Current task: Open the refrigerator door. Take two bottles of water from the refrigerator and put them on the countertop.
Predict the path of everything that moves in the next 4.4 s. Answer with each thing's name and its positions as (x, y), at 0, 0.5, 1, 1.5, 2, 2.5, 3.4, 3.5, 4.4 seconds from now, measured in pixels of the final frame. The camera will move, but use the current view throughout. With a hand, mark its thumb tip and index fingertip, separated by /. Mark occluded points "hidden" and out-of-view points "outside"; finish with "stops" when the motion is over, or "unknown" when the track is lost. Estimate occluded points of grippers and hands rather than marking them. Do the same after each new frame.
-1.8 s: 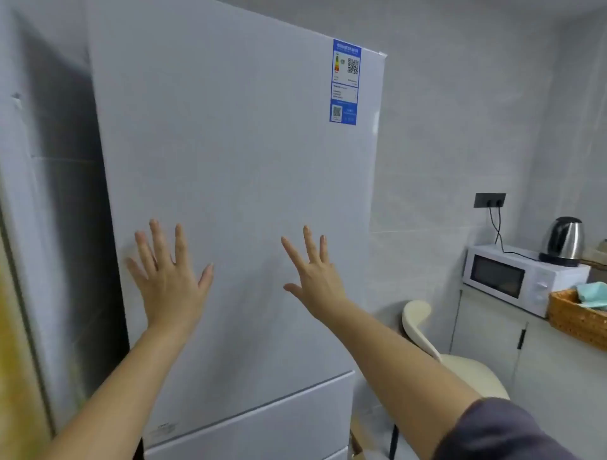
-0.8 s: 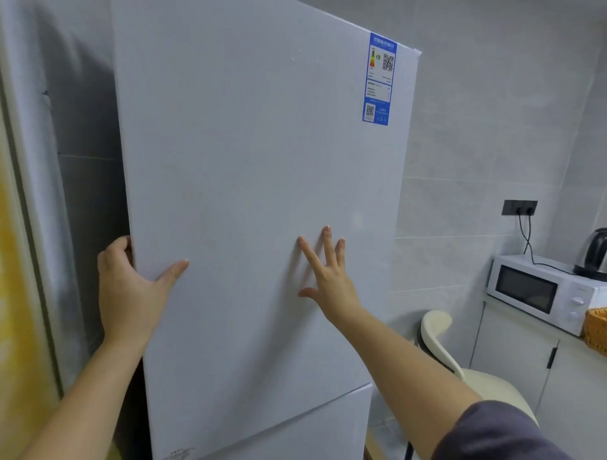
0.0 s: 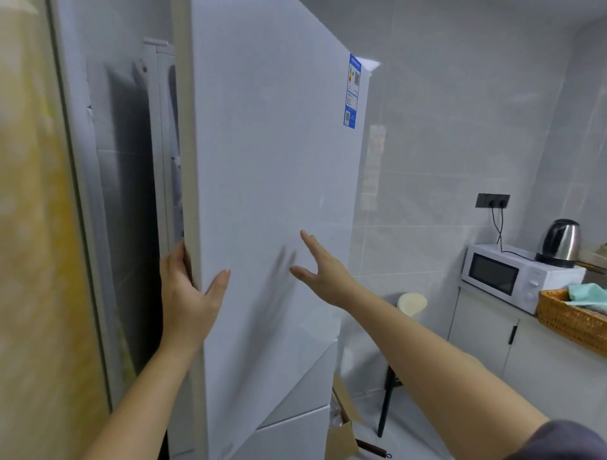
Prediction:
white refrigerator door: (275, 218) (303, 230) (349, 241) (381, 229) (406, 230) (422, 225) (418, 220) (418, 218) (407, 213)
left hand: (232, 269)/(196, 238) (296, 349)/(252, 286) (324, 365)/(308, 305) (334, 340)/(325, 354) (396, 356)/(378, 349) (445, 338)/(431, 333) (500, 317)/(491, 317) (487, 313)/(500, 306) (491, 307)/(499, 303)
right hand: (291, 266)/(303, 230) (311, 217)/(317, 209) (333, 242)/(370, 196) (402, 246)/(432, 217) (482, 266)/(563, 229) (547, 264)/(606, 237) (565, 250)/(590, 233) (568, 251)/(587, 236) (550, 289)/(569, 271)

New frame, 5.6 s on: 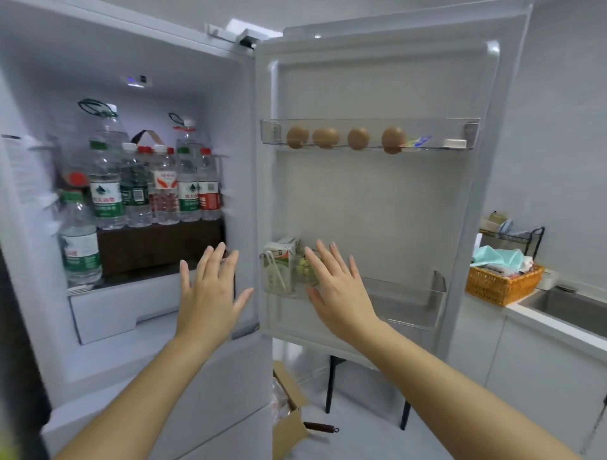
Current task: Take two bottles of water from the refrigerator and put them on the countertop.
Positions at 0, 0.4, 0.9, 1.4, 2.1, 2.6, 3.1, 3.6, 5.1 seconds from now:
green-capped water bottle: (80, 241) (80, 241) (80, 241) (84, 248) (154, 238) (194, 230) (201, 231) stops
red-capped water bottle with landscape label: (75, 178) (75, 178) (75, 178) (75, 178) (75, 178) (75, 178) (75, 178) hidden (122, 215)
left hand: (248, 291)/(231, 255) (156, 286)/(141, 254) (112, 244)/(94, 218) (86, 201)/(69, 195) (118, 201)/(119, 202) (114, 249)/(120, 235) (114, 226)/(115, 224) (80, 185)/(77, 167) (128, 180)/(121, 178)
right hand: (310, 282)/(308, 246) (219, 265)/(217, 234) (179, 249)/(178, 225) (151, 235)/(151, 213) (139, 249)/(153, 236) (179, 241)/(196, 231) (187, 211)/(204, 201) (189, 209)/(197, 203) (187, 210)/(196, 202)

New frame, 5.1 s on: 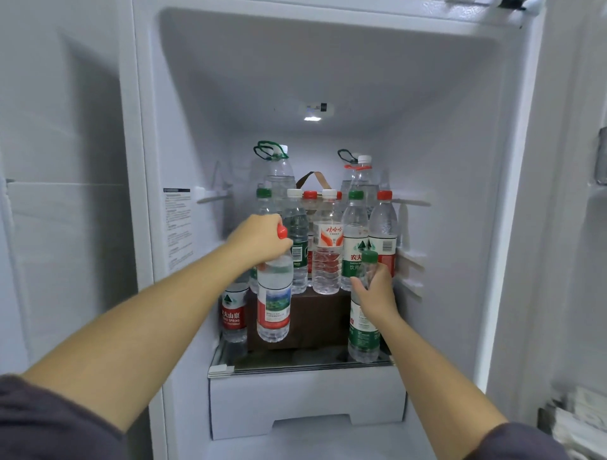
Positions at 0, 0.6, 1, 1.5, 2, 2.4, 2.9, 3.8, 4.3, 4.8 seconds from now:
green-capped water bottle: (365, 308) (364, 307) (365, 306) (366, 310) (413, 334) outside hidden hidden hidden hidden
red-capped water bottle with landscape label: (275, 285) (287, 309) (287, 304) (293, 307) (328, 317) (466, 440) hidden hidden hidden hidden
left hand: (288, 239)/(280, 235) (299, 266)/(283, 264) (305, 314)/(278, 300) (311, 320)/(291, 303) (357, 344)/(329, 313) outside/(462, 406) unknown
right hand: (351, 278)/(362, 266) (348, 283)/(365, 264) (345, 313)/(369, 298) (345, 318)/(365, 305) (377, 345)/(403, 328) outside unknown

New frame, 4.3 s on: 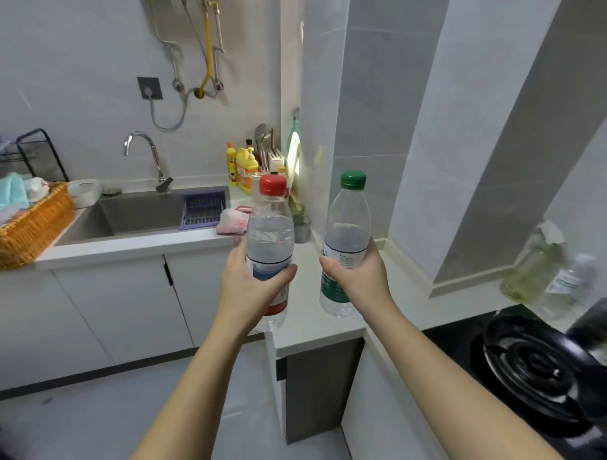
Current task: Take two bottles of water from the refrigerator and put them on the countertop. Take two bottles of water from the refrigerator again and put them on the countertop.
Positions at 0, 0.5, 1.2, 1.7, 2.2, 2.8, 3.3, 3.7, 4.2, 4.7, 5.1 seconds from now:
green-capped water bottle: (345, 245) (372, 251) (365, 258) (385, 244) (389, 239) (391, 238) (384, 238) (384, 238) (384, 238) hidden hidden
red-capped water bottle with landscape label: (270, 252) (321, 258) (328, 250) (352, 240) (367, 233) (371, 232) (368, 235) (368, 235) (368, 235) hidden hidden
left hand: (295, 269)/(270, 241) (334, 273)/(318, 255) (336, 268)/(327, 255) (357, 257)/(348, 250) (369, 249)/(356, 248) (372, 252)/(359, 249) (340, 263)/(324, 234) (309, 285)/(279, 242) (124, 411)/(8, 367) unknown
right hand: (320, 259)/(342, 238) (359, 261)/(374, 246) (351, 267)/(366, 258) (371, 254)/(385, 251) (380, 259)/(390, 256) (381, 259)/(388, 257) (375, 257)/(387, 243) (337, 270)/(346, 241) (167, 344)/(164, 281) unknown

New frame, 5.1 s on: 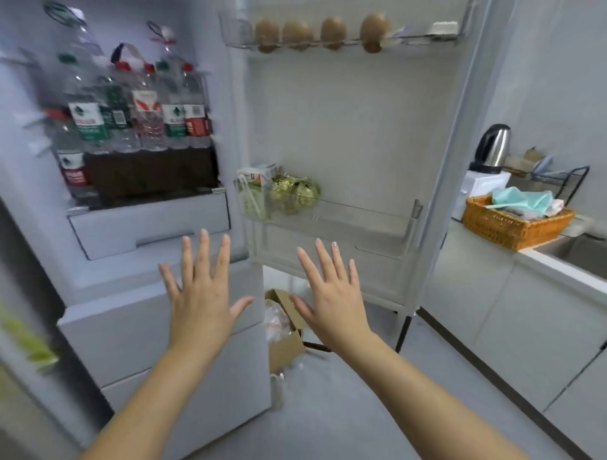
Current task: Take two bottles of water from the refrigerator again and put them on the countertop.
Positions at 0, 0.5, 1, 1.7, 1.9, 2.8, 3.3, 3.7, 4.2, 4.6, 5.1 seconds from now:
red-capped water bottle with red label: (69, 156) (69, 156) (69, 156) (70, 154) (70, 153) (58, 134) (125, 156) (152, 157) (163, 153) stops
left hand: (249, 301)/(220, 239) (142, 230)/(111, 180) (80, 156)/(67, 117) (74, 137)/(64, 110) (75, 139)/(68, 113) (64, 99)/(51, 100) (128, 119)/(120, 122) (103, 162)/(109, 152) (107, 166)/(110, 152) (97, 103)/(62, 87) (111, 120)/(88, 111)
right hand: (292, 291)/(301, 249) (187, 220)/(188, 185) (142, 172)/(140, 145) (140, 168)/(137, 144) (141, 167)/(138, 145) (125, 170)/(138, 148) (126, 172)/(134, 158) (147, 168)/(163, 157) (154, 141)/(175, 132) stops

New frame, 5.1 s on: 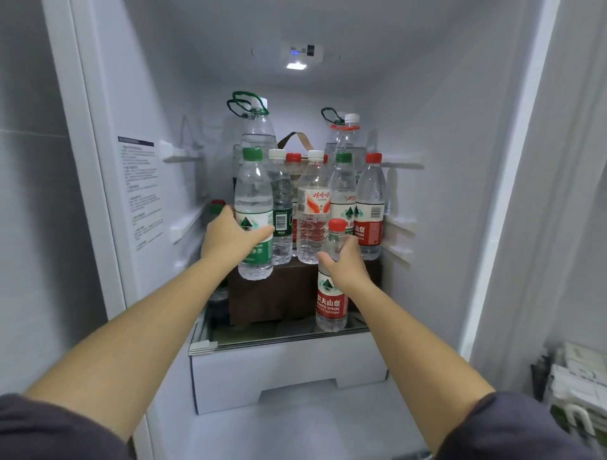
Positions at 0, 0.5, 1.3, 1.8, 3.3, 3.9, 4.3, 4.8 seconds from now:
green-capped water bottle: (253, 214) (273, 260) (271, 281) (272, 282) hidden hidden hidden hidden
left hand: (274, 227)/(247, 213) (291, 274)/(265, 253) (291, 294)/(260, 277) (292, 295)/(267, 279) unknown
right hand: (318, 251)/(337, 241) (318, 251)/(340, 238) (315, 277)/(339, 256) (317, 289)/(341, 273) unknown

